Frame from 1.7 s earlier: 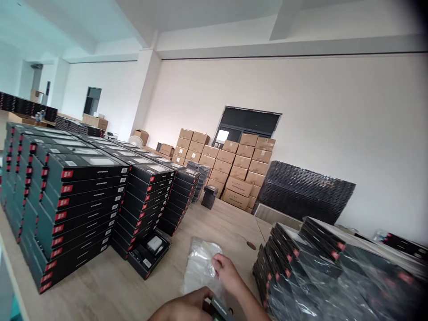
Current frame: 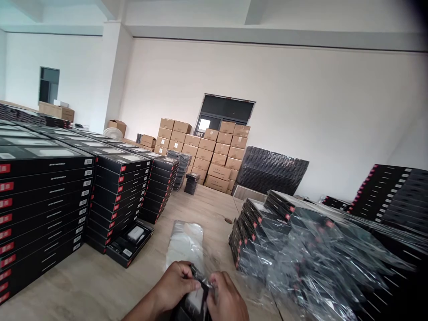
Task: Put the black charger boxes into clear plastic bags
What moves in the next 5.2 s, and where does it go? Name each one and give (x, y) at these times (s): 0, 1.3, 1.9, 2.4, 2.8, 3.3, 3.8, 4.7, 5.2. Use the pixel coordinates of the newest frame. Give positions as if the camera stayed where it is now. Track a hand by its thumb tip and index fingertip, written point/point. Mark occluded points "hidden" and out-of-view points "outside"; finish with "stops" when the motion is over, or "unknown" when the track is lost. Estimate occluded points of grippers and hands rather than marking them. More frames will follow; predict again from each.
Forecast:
black charger box: (194, 300) (198, 303) (198, 307) (197, 299) (197, 295) (195, 294) (196, 293) (205, 290) (205, 289)
clear plastic bag: (204, 275) (216, 278) (209, 279) (213, 280) (212, 277) (210, 278) (207, 273) (210, 274) (207, 283)
left hand: (202, 283)/(192, 285) (197, 294)/(192, 267) (197, 295)/(194, 282) (197, 279)/(197, 271) (198, 272)/(199, 265) (193, 270)/(196, 263) (191, 273)/(195, 267) unknown
right hand: (217, 289)/(213, 283) (214, 282)/(211, 293) (224, 282)/(216, 283) (223, 281)/(223, 291) (223, 281)/(222, 289) (222, 284)/(220, 290) (221, 277)/(221, 285) (216, 301)/(213, 278) (211, 310)/(208, 274)

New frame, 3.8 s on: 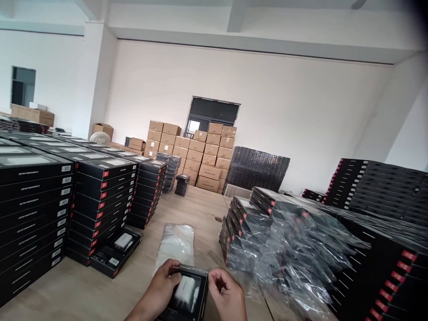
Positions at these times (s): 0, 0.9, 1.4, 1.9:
black charger box: (185, 293) (194, 289) (194, 288) (217, 276)
clear plastic bag: (195, 272) (198, 272) (196, 281) (212, 283)
right hand: (209, 274)/(209, 282) (204, 298)/(201, 276) (199, 307)/(196, 272) (228, 265)/(224, 260)

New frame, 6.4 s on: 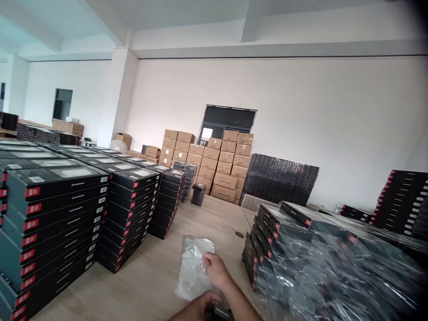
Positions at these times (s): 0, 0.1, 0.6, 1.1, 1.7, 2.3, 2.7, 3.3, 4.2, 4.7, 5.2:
black charger box: hidden (225, 314) outside outside outside outside outside outside hidden hidden (222, 314)
clear plastic bag: (196, 266) (200, 266) (213, 289) (221, 302) (232, 305) (224, 309) (225, 301) (223, 293) hidden hidden outside
right hand: (202, 256)/(203, 268) (214, 252)/(213, 265) (230, 301)/(224, 302) (233, 308)/(232, 314) (248, 307)/(245, 309) (235, 314)/(233, 320) (240, 314)/outside (237, 310)/(236, 320) unknown

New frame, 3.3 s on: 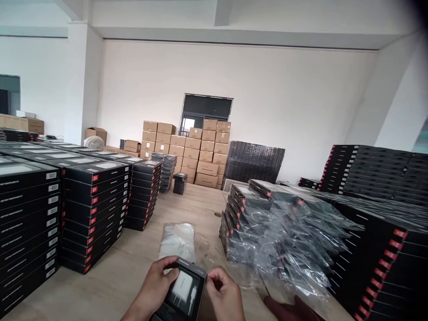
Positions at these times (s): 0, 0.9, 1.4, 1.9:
black charger box: (183, 292) hidden hidden (194, 282)
clear plastic bag: (196, 265) hidden hidden (194, 289)

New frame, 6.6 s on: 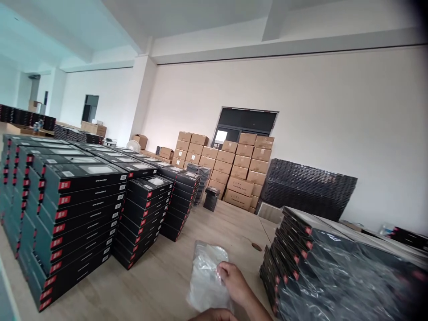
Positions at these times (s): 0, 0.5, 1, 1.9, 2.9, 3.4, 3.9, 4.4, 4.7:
clear plastic bag: (209, 276) (224, 293) (229, 320) (231, 317) outside outside outside (245, 319) (244, 317)
right hand: (219, 268)/(220, 280) (242, 301)/outside outside outside outside outside outside outside outside

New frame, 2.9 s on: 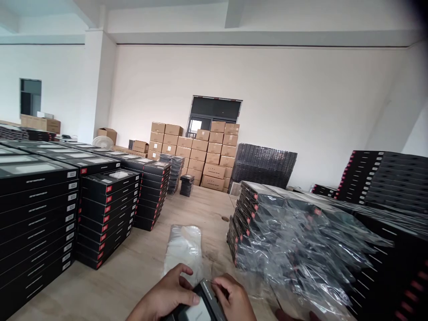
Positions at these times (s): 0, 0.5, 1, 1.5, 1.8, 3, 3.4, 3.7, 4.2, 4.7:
black charger box: (199, 308) (198, 305) (198, 300) (195, 294) (194, 293) (201, 291) (202, 289) (202, 288) (225, 282) (234, 288)
clear plastic bag: (211, 280) (208, 277) (213, 278) (209, 273) (208, 272) (207, 274) (204, 285) (202, 293) (221, 293) (230, 303)
left hand: (195, 305)/(195, 276) (197, 296)/(200, 276) (195, 282)/(198, 266) (189, 275)/(196, 265) (188, 271)/(196, 266) (196, 293)/(191, 279) unknown
right hand: (212, 280)/(208, 288) (210, 281)/(212, 294) (222, 275)/(222, 287) (220, 285)/(220, 291) (216, 281)/(218, 289) unknown

